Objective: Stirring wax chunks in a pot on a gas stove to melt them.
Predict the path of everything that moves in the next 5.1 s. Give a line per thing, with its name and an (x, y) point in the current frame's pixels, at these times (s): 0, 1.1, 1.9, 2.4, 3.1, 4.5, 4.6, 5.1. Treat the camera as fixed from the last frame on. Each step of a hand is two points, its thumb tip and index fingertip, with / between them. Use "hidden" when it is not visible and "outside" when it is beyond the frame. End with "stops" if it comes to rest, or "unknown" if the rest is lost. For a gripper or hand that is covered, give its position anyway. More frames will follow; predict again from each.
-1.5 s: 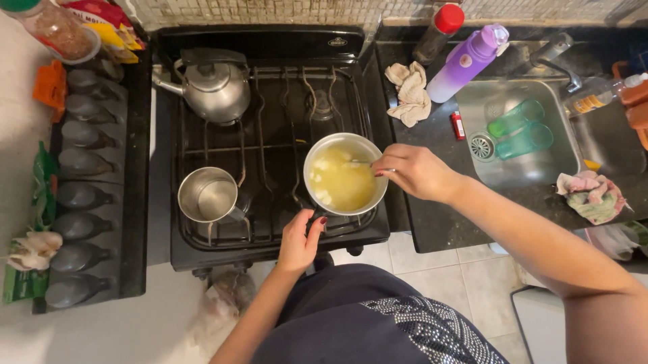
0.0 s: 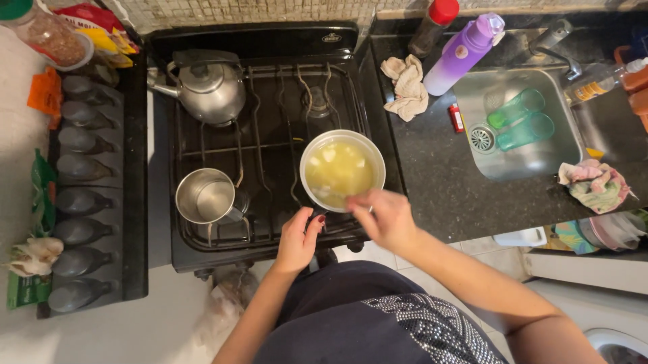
metal spoon: (349, 203) (386, 168) (393, 158) (361, 140) (354, 195) (347, 170) (344, 185) (360, 152)
right hand: (349, 209)/(352, 201) (402, 173)/(398, 167) (424, 150)/(426, 139) (370, 141)/(383, 129) (356, 201)/(353, 196) (349, 172)/(343, 167) (349, 187)/(342, 183) (359, 159)/(354, 156)

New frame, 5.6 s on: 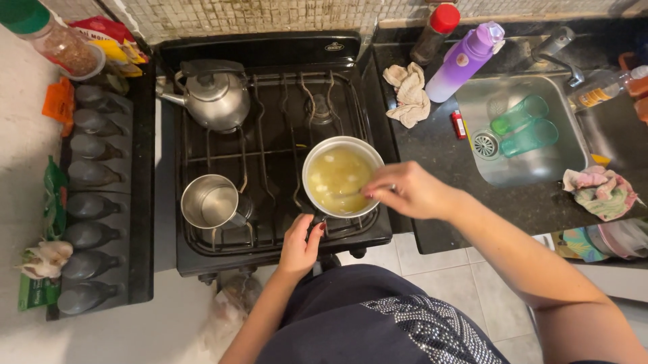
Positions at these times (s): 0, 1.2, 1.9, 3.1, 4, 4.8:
metal spoon: (360, 192) (378, 178) (376, 180) (381, 164) (378, 170) (366, 169)
right hand: (373, 196)/(367, 193) (384, 174)/(378, 174) (380, 174)/(376, 176) (402, 162)/(398, 160) (389, 173)/(386, 170) (369, 175)/(370, 171)

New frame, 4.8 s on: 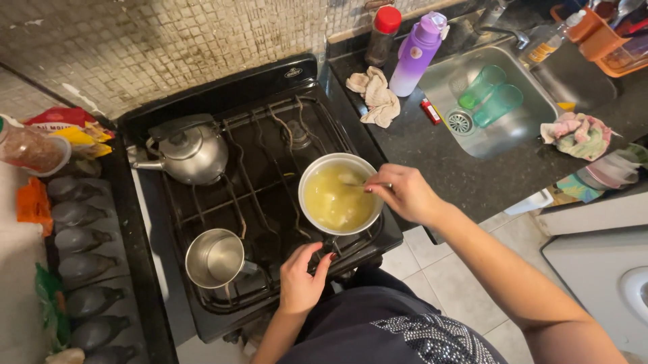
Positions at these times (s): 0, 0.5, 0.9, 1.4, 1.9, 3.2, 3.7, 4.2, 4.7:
metal spoon: (364, 185) (374, 200) (356, 195) (360, 189) (369, 210) (366, 185) (355, 216) (354, 187) (363, 187)
right hand: (369, 190)/(368, 187) (381, 201)/(380, 197) (357, 203)/(354, 196) (365, 196)/(361, 191) (374, 211)/(374, 208) (372, 188)/(370, 184) (363, 221)/(361, 215) (360, 190)/(358, 186) (369, 190)/(366, 187)

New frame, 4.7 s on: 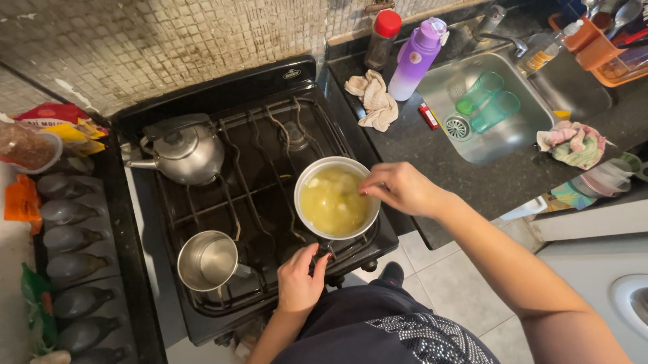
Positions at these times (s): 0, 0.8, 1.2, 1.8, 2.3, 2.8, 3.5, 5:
metal spoon: (360, 190) (345, 205) (359, 209) (366, 193) (344, 197) (350, 217) (362, 186) (362, 188)
right hand: (366, 193)/(364, 190) (350, 207)/(348, 202) (367, 210)/(365, 206) (372, 197)/(372, 192) (352, 202)/(350, 197) (359, 219)/(358, 214) (367, 191)/(366, 186) (368, 193)/(368, 188)

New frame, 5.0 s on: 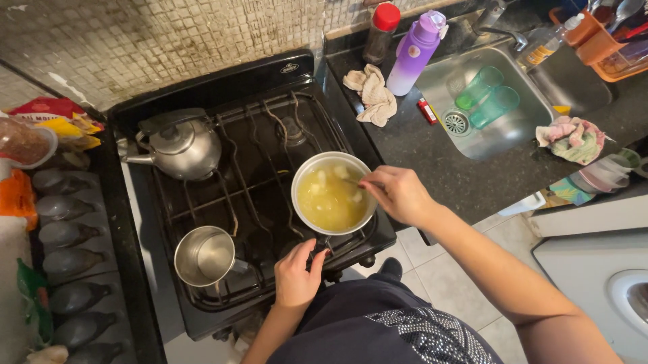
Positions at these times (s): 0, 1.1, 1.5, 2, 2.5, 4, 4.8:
metal spoon: (357, 183) (359, 207) (344, 193) (346, 184) (351, 216) stops
right hand: (364, 188)/(364, 183) (366, 208)/(365, 201) (348, 194)/(346, 189) (354, 187)/(352, 184) (355, 218)/(354, 213) stops

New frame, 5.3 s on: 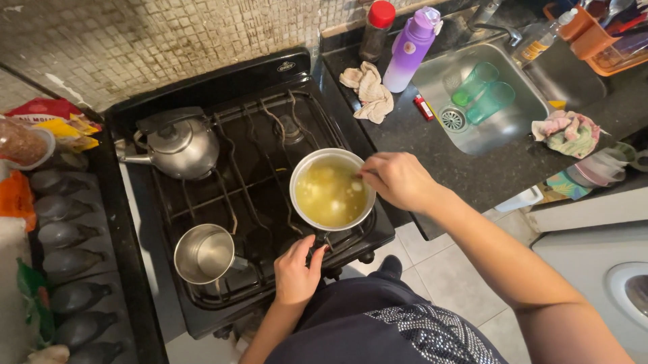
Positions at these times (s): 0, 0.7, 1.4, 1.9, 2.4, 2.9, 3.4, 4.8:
metal spoon: (360, 175) (354, 179) (334, 205) (350, 202) (333, 198) (347, 207) (335, 205) (360, 197)
left hand: (323, 246)/(313, 238) (322, 249)/(311, 239) (330, 213)/(331, 203) (349, 214)/(350, 205) (332, 201)/(331, 194) (344, 208)/(346, 204) (329, 204)/(332, 204) (357, 200)/(361, 194)
right hand: (364, 180)/(364, 173) (358, 179)/(360, 175) (378, 211)/(373, 181) (454, 180)/(467, 165) (451, 182)/(464, 167) stops

